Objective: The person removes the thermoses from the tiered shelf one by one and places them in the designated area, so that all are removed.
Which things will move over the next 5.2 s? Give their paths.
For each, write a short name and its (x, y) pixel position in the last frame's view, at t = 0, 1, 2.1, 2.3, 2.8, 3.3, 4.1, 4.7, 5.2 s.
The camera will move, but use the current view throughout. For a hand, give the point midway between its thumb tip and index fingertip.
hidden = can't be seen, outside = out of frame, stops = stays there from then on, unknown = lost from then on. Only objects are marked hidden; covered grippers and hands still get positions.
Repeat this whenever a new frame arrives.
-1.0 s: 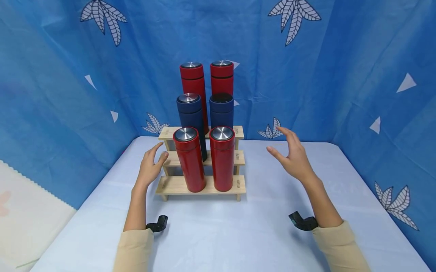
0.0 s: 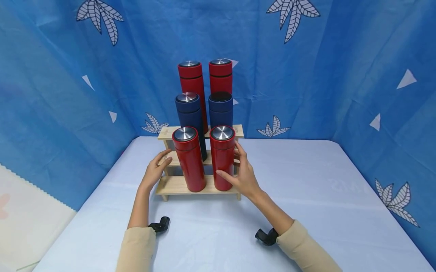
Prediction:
glossy red thermos: (223, 158) (252, 162) (265, 130) (263, 134) (262, 139) stops
right hand: (226, 158) (257, 163) (270, 129) (267, 132) (266, 136) (265, 137) (267, 140) (237, 148) (197, 166)

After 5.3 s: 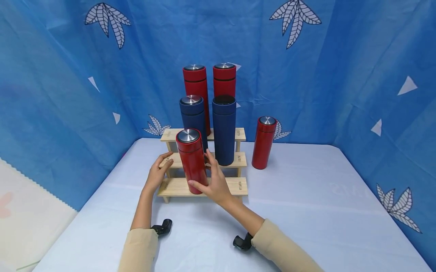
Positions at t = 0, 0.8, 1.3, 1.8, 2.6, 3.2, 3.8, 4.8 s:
glossy red thermos: (192, 161) (195, 165) (220, 160) (276, 140) (289, 142) stops
right hand: (197, 167) (199, 172) (223, 167) (279, 148) (292, 144) (292, 147) (292, 147) (269, 132)

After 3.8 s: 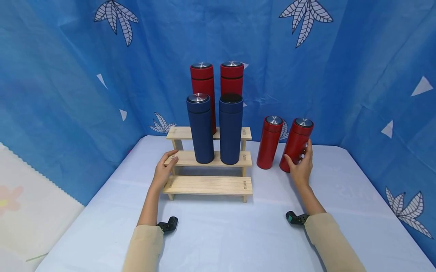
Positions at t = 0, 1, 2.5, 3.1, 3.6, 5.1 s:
blue thermos with black top: (230, 129) (230, 129) (231, 130) (237, 136) (268, 133) (328, 147)
right hand: (299, 147) (277, 133) (233, 136) (240, 143) (270, 142) (331, 151)

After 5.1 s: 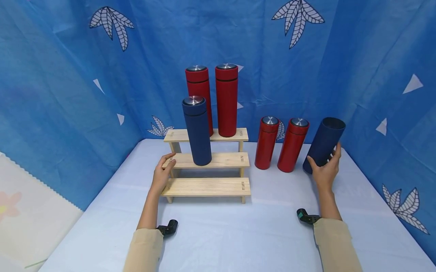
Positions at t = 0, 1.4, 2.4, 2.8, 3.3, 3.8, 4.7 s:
blue thermos with silver top: (198, 131) (198, 131) (198, 131) (198, 131) (198, 131) (197, 131) (222, 142)
right hand: (326, 149) (325, 152) (263, 145) (219, 144) (203, 134) (200, 136) (226, 147)

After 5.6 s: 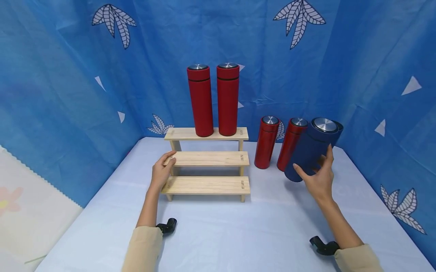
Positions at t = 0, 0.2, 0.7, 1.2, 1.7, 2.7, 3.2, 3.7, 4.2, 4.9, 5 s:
blue thermos with silver top: (311, 150) (317, 154) (326, 164) stops
matte red thermos: (228, 100) (228, 100) (228, 100) (228, 100) (228, 100) (228, 100) (228, 100) (227, 98) (232, 102) (260, 132) (268, 136)
right hand: (312, 155) (321, 159) (331, 168) (331, 169) (334, 167) (251, 147) (236, 107) (230, 103) (235, 111) (263, 142) (271, 146)

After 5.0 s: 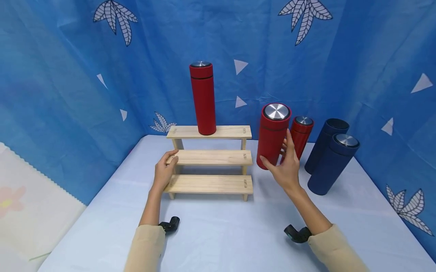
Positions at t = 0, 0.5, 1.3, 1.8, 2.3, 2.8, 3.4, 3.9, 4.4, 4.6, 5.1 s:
matte red thermos: (272, 137) (299, 154) (301, 157) stops
matte red thermos: (204, 98) (204, 98) (204, 98) (204, 98) (204, 98) (204, 98) (204, 98) (204, 98) (212, 103) (219, 107) (257, 125)
right hand: (275, 145) (303, 161) unknown

